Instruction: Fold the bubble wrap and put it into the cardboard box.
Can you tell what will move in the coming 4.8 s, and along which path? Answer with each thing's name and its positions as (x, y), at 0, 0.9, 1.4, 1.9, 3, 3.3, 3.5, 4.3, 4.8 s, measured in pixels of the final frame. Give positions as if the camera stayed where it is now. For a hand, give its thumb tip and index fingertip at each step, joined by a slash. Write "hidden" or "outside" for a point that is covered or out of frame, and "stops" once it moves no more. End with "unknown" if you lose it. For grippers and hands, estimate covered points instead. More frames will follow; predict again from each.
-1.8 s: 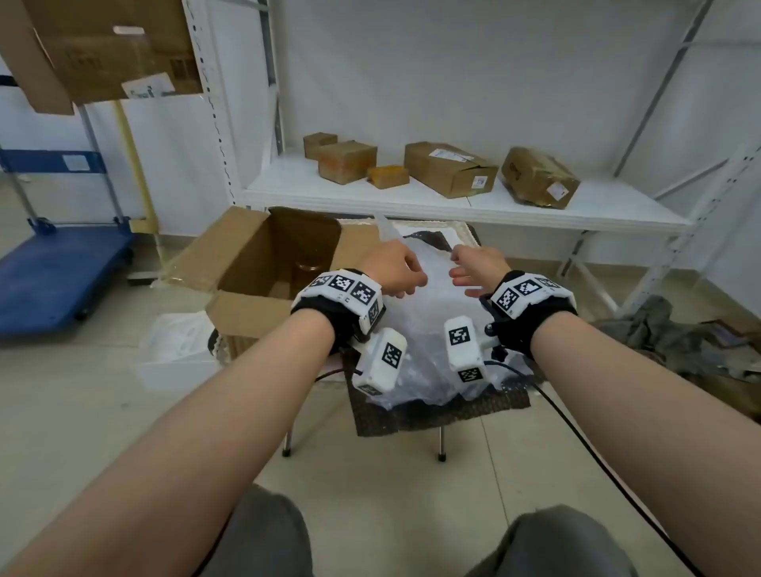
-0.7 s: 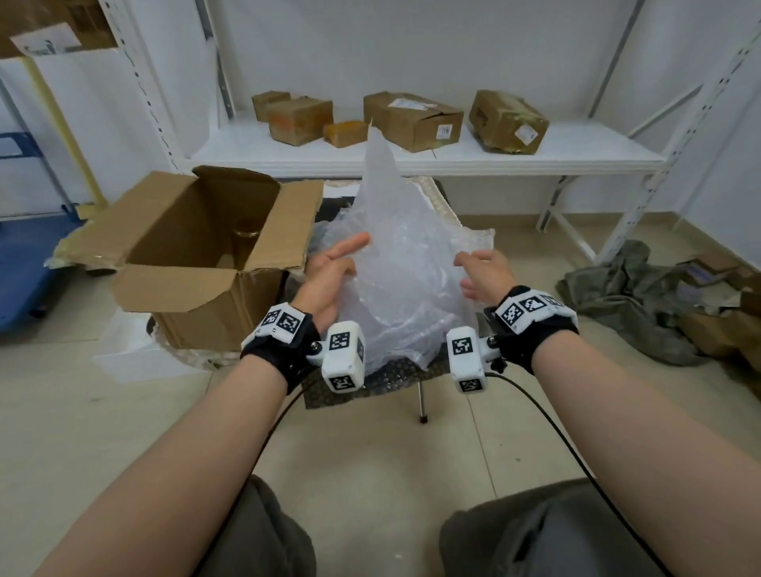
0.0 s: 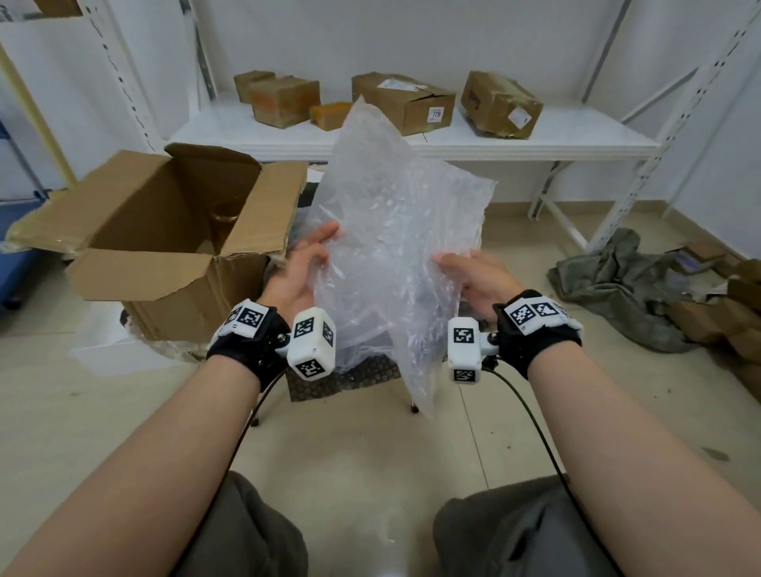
thin white bubble wrap sheet: (392, 244) (406, 249) (401, 263) (419, 273) (452, 236) (439, 233) (437, 223) (396, 270) (405, 253)
clear bubble wrap sheet: hidden hidden (353, 341) (353, 341) (361, 311) (359, 291) (361, 280) (325, 236) (325, 236)
left hand: (329, 255)/(338, 227) (326, 254)/(333, 243) (307, 253)/(313, 256) (352, 255)/(331, 227) (357, 254)/(367, 282) (391, 329)/(379, 266) (393, 316)/(380, 251) (373, 267)/(366, 256) (368, 259)/(362, 237)
right hand: (430, 254)/(442, 259) (483, 249)/(466, 229) (498, 225)/(476, 241) (473, 253)/(491, 219) (489, 253)/(485, 249) (482, 251)/(471, 249) (475, 246)/(462, 242) (435, 263)/(428, 267) (443, 258)/(432, 256)

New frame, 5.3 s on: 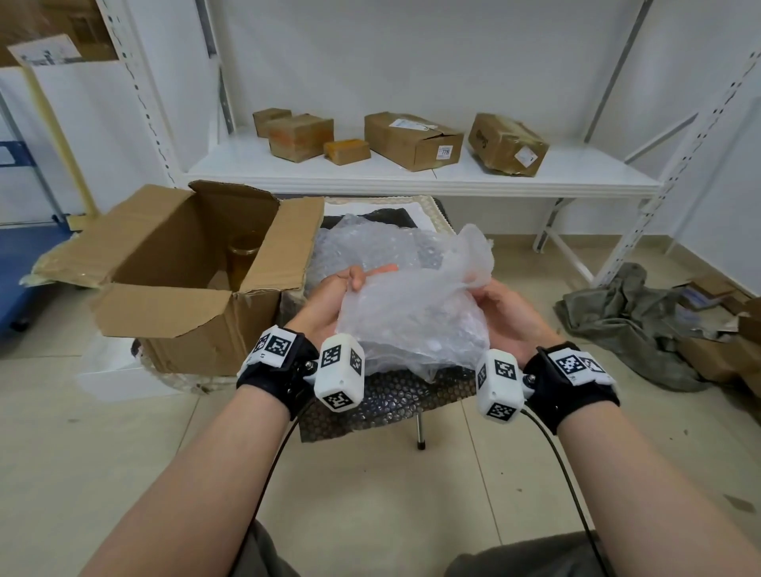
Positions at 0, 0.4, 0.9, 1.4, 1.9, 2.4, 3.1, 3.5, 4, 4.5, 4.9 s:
thin white bubble wrap sheet: (416, 309) (410, 308) (423, 290) (466, 220) (308, 156) (251, 161) (244, 155) (202, 121) (134, 181) (164, 250) (153, 237)
amber glass jar: (243, 261) (243, 261) (243, 261) (243, 261) (243, 261) (243, 261) (231, 239) (224, 227) (189, 198) (178, 182) (177, 173)
left hand: (366, 292)/(363, 294) (356, 261)/(371, 264) (391, 294)/(383, 288) (383, 193)/(383, 199) (238, 338)/(244, 277) (220, 264)/(228, 245) (266, 255)/(257, 243) (209, 203)/(223, 170) (191, 188)/(195, 152) (189, 171)/(195, 136) (192, 156)/(191, 115)
right hand: (461, 287)/(440, 287) (455, 306)/(443, 279) (446, 306)/(442, 296) (486, 275)/(482, 263) (384, 219)/(377, 191) (354, 206)/(344, 197) (350, 206)/(338, 187) (336, 171)/(320, 159) (298, 180)/(280, 188) (239, 258)/(250, 239) (213, 239)/(247, 233)

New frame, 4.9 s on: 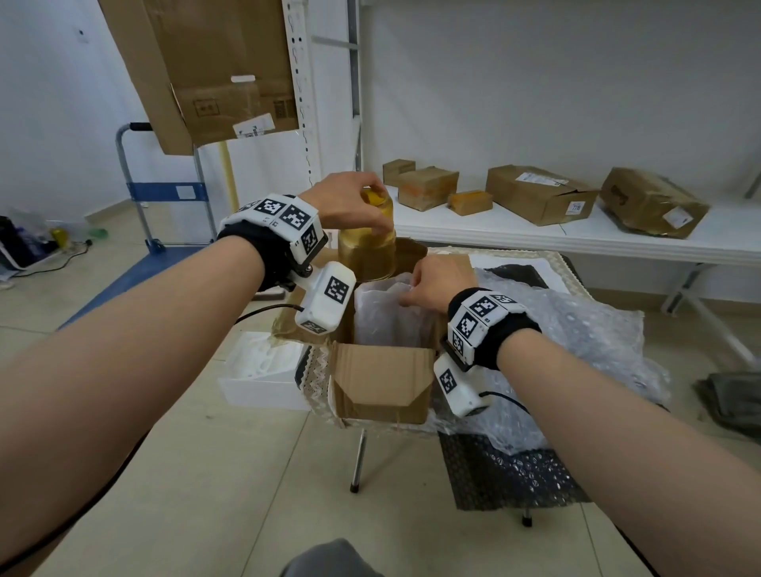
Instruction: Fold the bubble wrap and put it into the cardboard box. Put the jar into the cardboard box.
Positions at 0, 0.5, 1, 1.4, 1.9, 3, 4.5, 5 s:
thin white bubble wrap sheet: (389, 312) (385, 319) (385, 319) (373, 316) (356, 323) (359, 321) (375, 319) (375, 319)
clear bubble wrap sheet: (559, 343) (559, 343) (559, 343) (559, 343) (559, 343) (559, 343) (594, 365) (639, 351)
amber glass jar: (367, 238) (388, 220) (406, 289) (409, 305) (389, 326) (384, 330) (407, 326) (407, 326)
left hand: (389, 228)/(387, 191) (399, 190)/(390, 170) (406, 282)/(366, 283) (353, 321)/(368, 286) (342, 312)/(361, 304) (352, 310)/(367, 305) (523, 359)/(511, 355) (554, 366)/(537, 334)
right hand: (388, 296)/(412, 291) (421, 218)/(413, 233) (399, 258)/(423, 249) (392, 282)/(419, 255) (363, 319)/(395, 278) (386, 315)/(384, 312) (560, 368)/(571, 344) (616, 349)/(620, 356)

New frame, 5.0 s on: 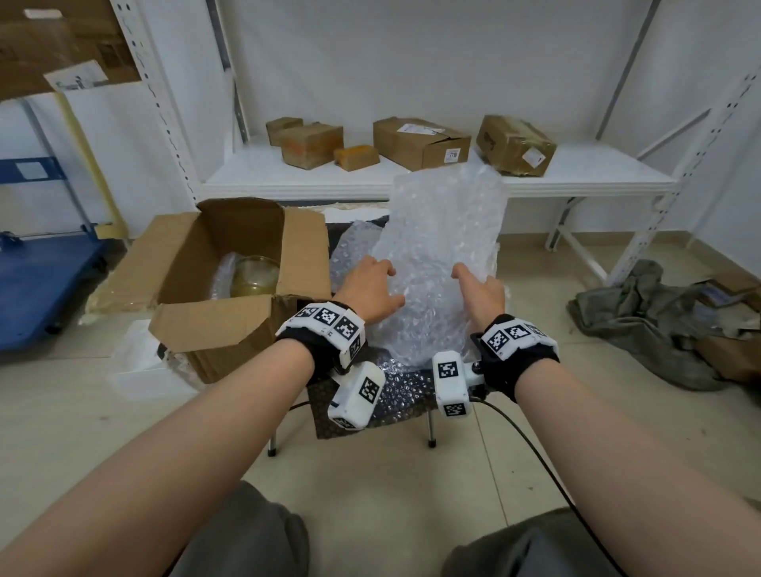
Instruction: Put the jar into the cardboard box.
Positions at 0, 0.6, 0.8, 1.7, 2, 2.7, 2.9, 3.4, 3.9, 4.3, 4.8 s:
clear bubble wrap sheet: (434, 262) (419, 296) (420, 299) (420, 281) (422, 290) (421, 308) (416, 312) (419, 314) (429, 284) (417, 291) (445, 304)
left hand: (403, 296)/(392, 270) (376, 294)/(373, 292) (370, 293)/(368, 292) (352, 286)/(360, 290) unknown
right hand: (456, 272)/(464, 279) (447, 288)/(448, 298) (464, 298)/(459, 296) (478, 290)/(471, 271) (485, 291)/(468, 292) (459, 290)/(481, 284) (443, 315)/(462, 310) (437, 317)/(455, 303) (449, 309)/(456, 299) (431, 317)/(435, 315) (459, 285)/(435, 292)

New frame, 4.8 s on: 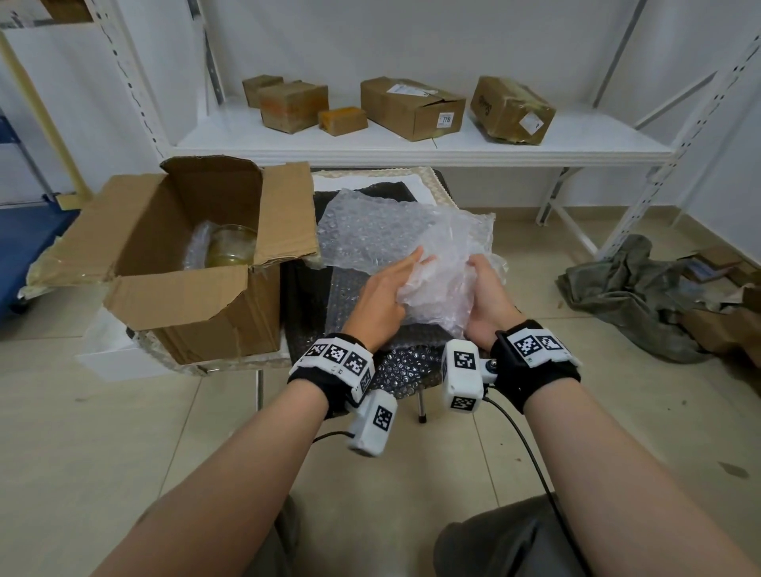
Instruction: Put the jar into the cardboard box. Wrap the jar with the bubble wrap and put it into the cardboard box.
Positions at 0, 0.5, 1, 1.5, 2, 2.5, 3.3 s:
clear bubble wrap sheet: (442, 276) (445, 260) (432, 254) (427, 247) (444, 245) (386, 146) (206, 215)
left hand: (393, 304)/(425, 254) (397, 267)/(399, 248) (422, 291)/(414, 263) (398, 261)/(402, 259) (421, 275)/(422, 260) (346, 173)/(352, 160) (197, 257)/(197, 235)
right hand: (456, 256)/(429, 264) (438, 268)/(430, 268) (449, 236)/(429, 241) (452, 249)/(454, 244) (475, 248)/(457, 252) (423, 171)/(416, 165) (202, 241)/(222, 198)

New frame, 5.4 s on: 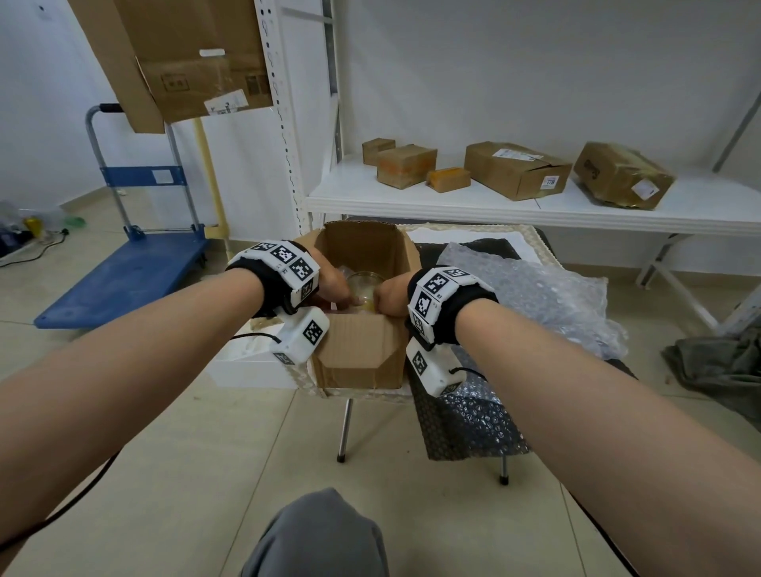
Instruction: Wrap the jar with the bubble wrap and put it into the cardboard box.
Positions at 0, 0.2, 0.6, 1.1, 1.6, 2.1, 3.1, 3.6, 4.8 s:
clear bubble wrap sheet: (535, 297) (535, 297) (535, 297) (535, 297) (535, 297) (535, 297) (581, 324) (581, 331) (577, 348)
right hand: (385, 322)/(390, 317) (381, 320)/(390, 311) (381, 307)/(383, 302) (383, 280)/(371, 274) (501, 254)/(493, 247) (555, 320)/(545, 318) (571, 316)/(580, 330) (583, 349)/(611, 342) (600, 343)/(641, 354)

